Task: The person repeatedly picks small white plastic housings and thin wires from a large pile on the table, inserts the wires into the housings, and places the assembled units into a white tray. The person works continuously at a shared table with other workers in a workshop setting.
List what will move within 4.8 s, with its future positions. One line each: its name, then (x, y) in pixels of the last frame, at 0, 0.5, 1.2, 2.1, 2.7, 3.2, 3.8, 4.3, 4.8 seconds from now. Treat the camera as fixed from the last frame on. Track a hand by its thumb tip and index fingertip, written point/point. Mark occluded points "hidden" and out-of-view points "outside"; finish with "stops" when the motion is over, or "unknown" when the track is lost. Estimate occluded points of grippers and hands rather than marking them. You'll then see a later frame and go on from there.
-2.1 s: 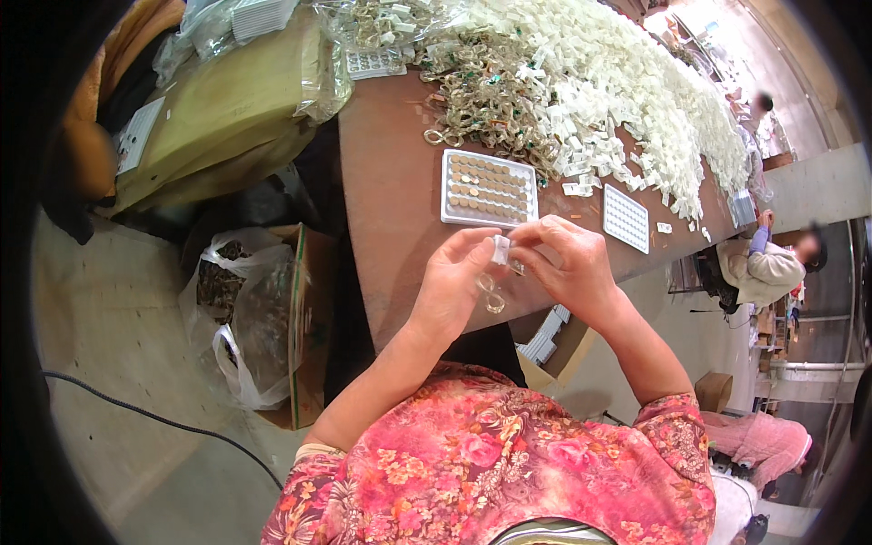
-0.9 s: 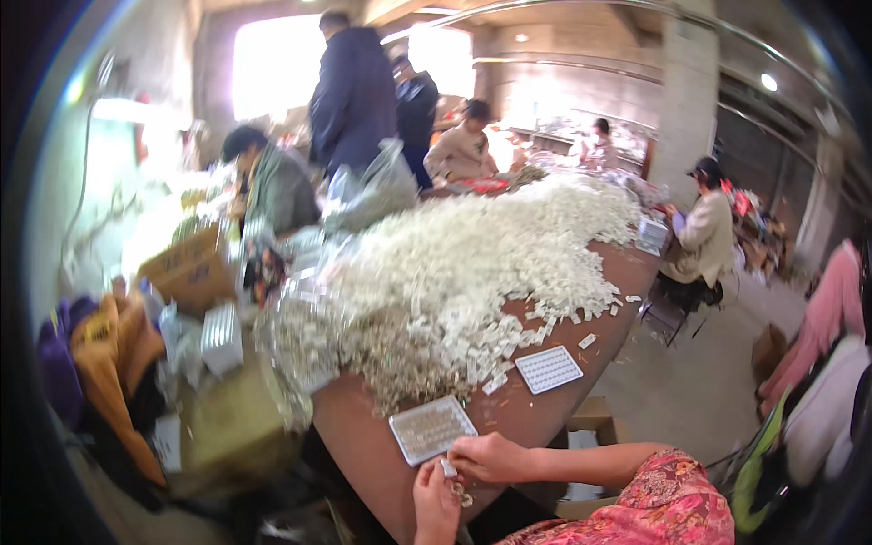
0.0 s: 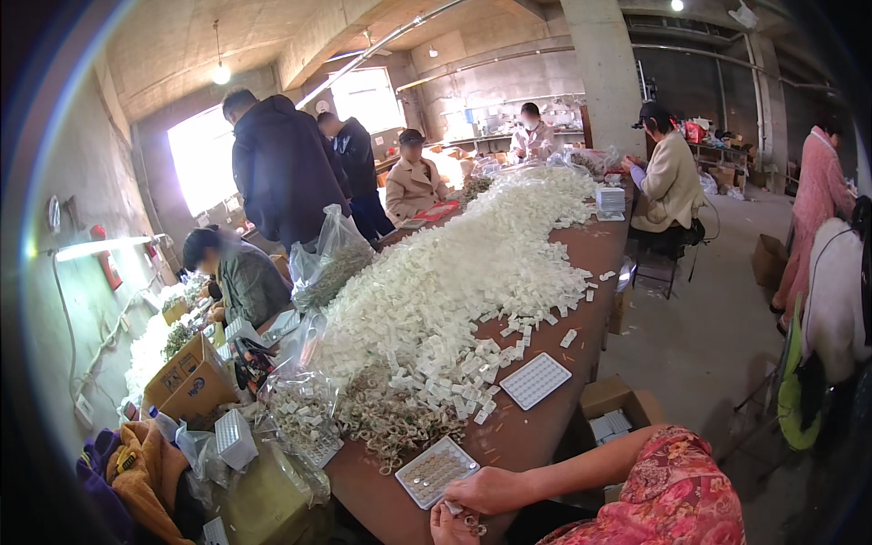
left hand: (470, 514)/(451, 496) (439, 509)/(442, 501) (439, 509)/(443, 500) (441, 509)/(445, 501) (446, 507)/(452, 500) (454, 502)/(459, 493) (310, 430)/(295, 417) (346, 433)/(347, 425) (380, 459)/(366, 444)
right hand: (460, 510)/(456, 499) (456, 507)/(454, 499) (459, 508)/(456, 499) (458, 508)/(457, 499) (468, 508)/(463, 499) (469, 497)/(467, 492) (510, 469)/(511, 470) (527, 467)/(527, 465) (453, 473)/(440, 434)

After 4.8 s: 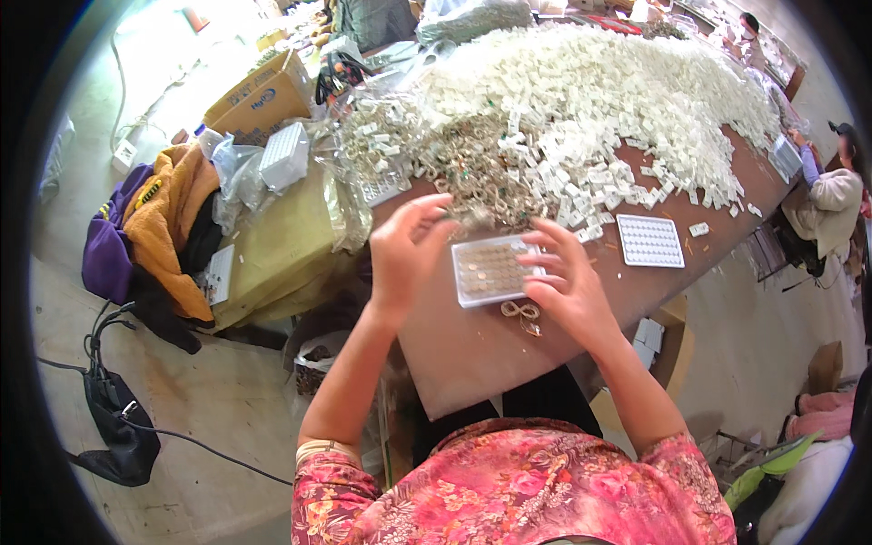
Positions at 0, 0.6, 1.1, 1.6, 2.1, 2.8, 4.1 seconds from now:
white hinged plastic housing: (589, 234) (589, 234) (589, 234) (600, 232) (537, 308) (499, 310) (522, 334)
coiled light wire with green circuit board: (471, 218) (577, 303) (610, 354) (616, 350) (548, 329) (529, 353) (523, 395)
left hand: (448, 223)/(441, 198) (519, 323)/(530, 310) (585, 306)/(596, 269) (595, 242)/(586, 233) (533, 311)/(531, 291) (489, 315)/(490, 303) (523, 353)/(514, 340)
right hand: (527, 289)/(538, 232) (570, 306)/(568, 285) (604, 328)/(603, 319) (629, 328)/(627, 324) (557, 287)/(550, 284) (527, 308)/(519, 308) (534, 353)/(534, 353)

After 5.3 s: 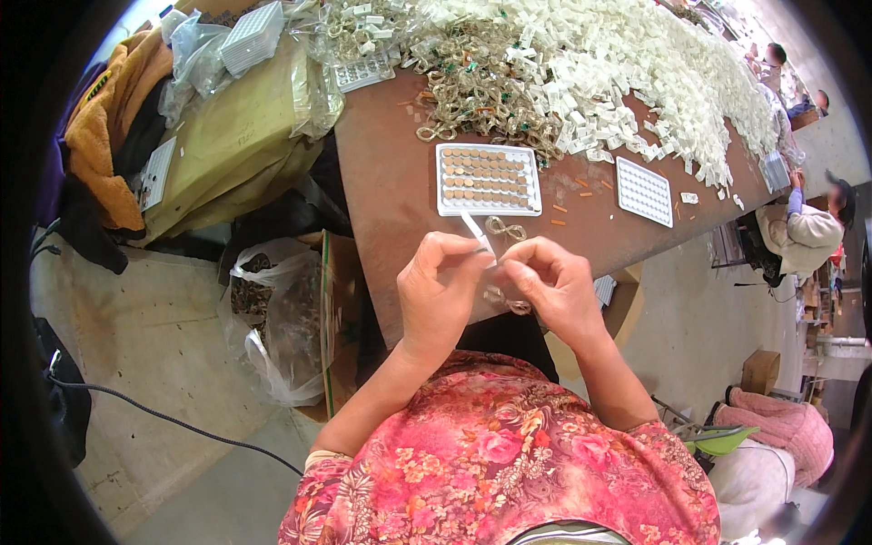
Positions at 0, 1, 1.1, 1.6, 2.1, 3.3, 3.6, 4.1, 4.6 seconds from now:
white hinged plastic housing: (482, 243) (471, 219) (474, 215) (476, 214) (481, 212) (493, 221) (493, 219) (493, 217) (483, 213)
coiled light wire with green circuit board: (507, 300) (492, 266) (492, 271) (486, 268) (483, 265) (483, 269) (482, 269) (483, 267) (486, 274)
left hand: (486, 258)/(470, 250) (456, 220)/(462, 217) (456, 216)/(459, 214) (462, 217)/(463, 213) (467, 215)/(471, 209) (475, 218)/(482, 214) (474, 218)/(480, 212) (478, 218)/(484, 214) (468, 216)/(471, 207)
right hand: (509, 268)/(507, 266) (540, 224)/(541, 213) (543, 211)/(543, 199) (538, 178)/(543, 175) (518, 194)/(515, 185) (504, 219)/(499, 211) (507, 226)/(499, 218) (501, 226)/(493, 210) (510, 157)/(509, 150)

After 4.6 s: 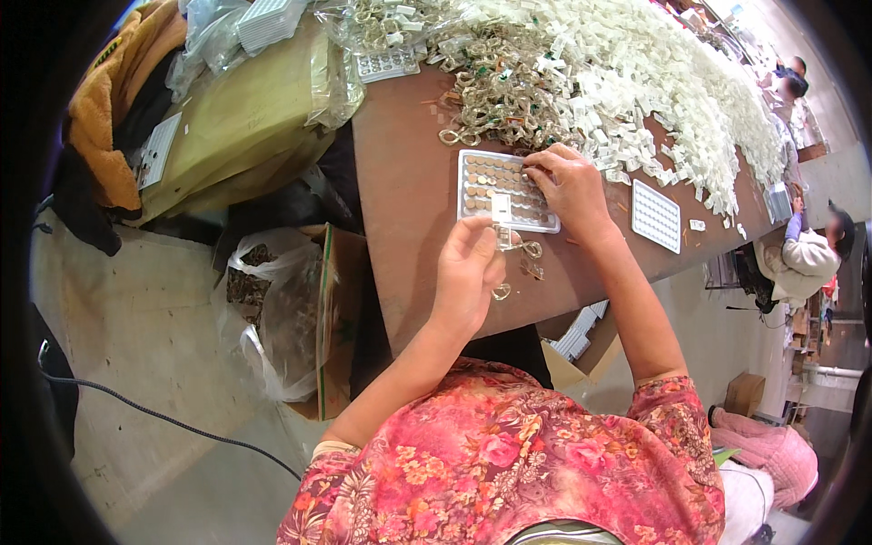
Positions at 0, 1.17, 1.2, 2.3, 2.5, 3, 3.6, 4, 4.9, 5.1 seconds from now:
white hinged plastic housing: (503, 226) (501, 230) (504, 232) (516, 247) (514, 250) (510, 247) (517, 254) (525, 265) (518, 255) (518, 256)
coiled light wire with green circuit board: (500, 289) (496, 286) (500, 289) (517, 299) (511, 293) (504, 295) stops
small orange strip: hidden hidden hidden (575, 242) (572, 241) (557, 246) (533, 255) hidden hidden hidden
left hand: (488, 228)/(491, 219) (488, 231)/(493, 224) (489, 233)/(495, 225) (496, 243)/(508, 234) (496, 245)/(503, 233) (494, 247)/(499, 233) (501, 245)/(512, 239) (511, 250)/(521, 243) (504, 246)/(518, 241) (503, 247)/(517, 243)
right hand: (531, 170)/(530, 163) (522, 243)/(517, 212) (524, 237)/(521, 207) (567, 249)/(576, 224) (586, 250)/(585, 237) (566, 259)/(568, 257) (548, 250)/(540, 243) (538, 269)/(516, 245) (537, 258)/(544, 251) (534, 257)/(539, 252)

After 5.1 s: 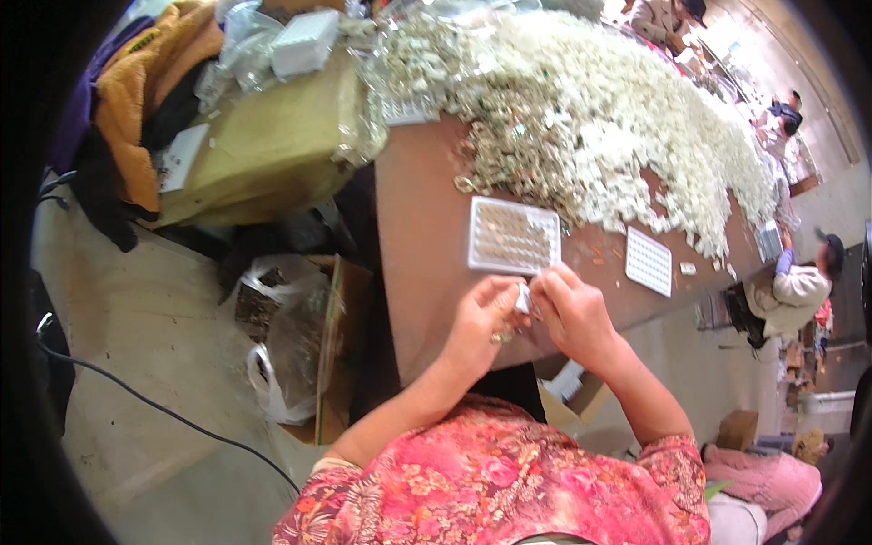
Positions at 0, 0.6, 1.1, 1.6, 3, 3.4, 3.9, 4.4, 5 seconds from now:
white hinged plastic housing: hidden hidden hidden hidden (437, 279) (450, 306) (482, 343) (464, 313) (506, 311)
coiled light wire with green circuit board: hidden hidden hidden hidden (498, 300) (499, 296) (525, 308) (533, 344) (535, 371)
left hand: (508, 289)/(521, 285) (522, 302)/(529, 296) (463, 112)/(457, 97) (452, 92)/(448, 78) (454, 291)/(451, 265) (462, 315)/(464, 298) (489, 360)/(491, 338) (483, 329)/(481, 305) (504, 331)/(495, 320)
right hand: (537, 298)/(542, 293) (545, 309)/(550, 303) (592, 318)/(593, 316) (584, 307)/(587, 300) (530, 303)/(520, 294) (516, 323)/(498, 314) (537, 303)/(505, 298) (538, 319)/(526, 311) (523, 330)/(518, 329)

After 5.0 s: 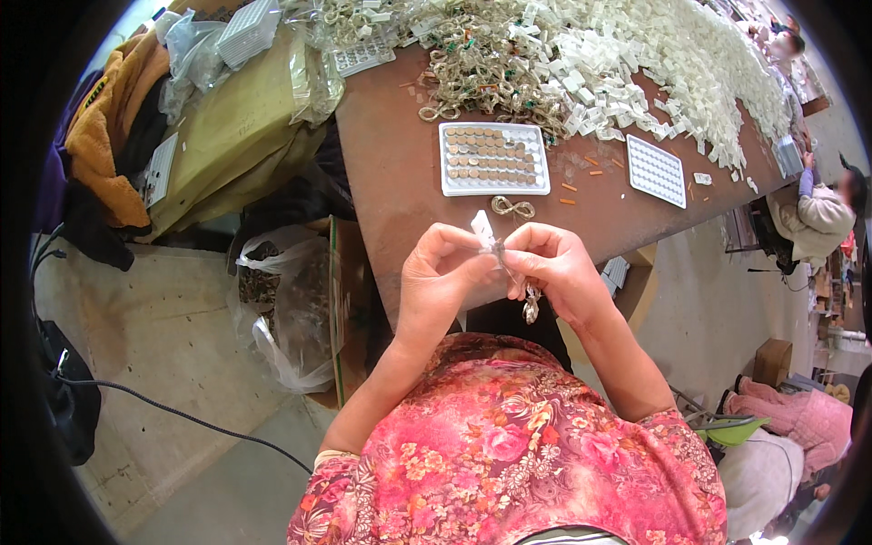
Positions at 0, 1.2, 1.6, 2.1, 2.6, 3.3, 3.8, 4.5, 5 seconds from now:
white hinged plastic housing: (488, 237) (510, 259) (490, 240) (485, 232) (495, 243) (496, 238) (486, 229) (479, 217) (484, 217)
coiled light wire with green circuit board: (530, 301) (558, 300) (546, 270) (537, 280) (521, 299) (523, 297) (515, 294) (515, 252) (522, 253)
left hand: (489, 260)/(477, 249) (509, 279)/(494, 266) (494, 255)/(481, 247) (483, 240)/(472, 240) (489, 238)/(486, 245) (486, 233)/(485, 242) (475, 229)/(472, 236) (473, 215)/(469, 219) (474, 213)/(474, 217)
right hand: (509, 256)/(506, 256) (509, 264)/(516, 272) (517, 274)/(522, 270) (507, 277)/(510, 285) (508, 262)/(515, 256) (504, 251)/(516, 253) (496, 244)/(505, 244) (573, 248)/(574, 230) (576, 272)/(580, 270)

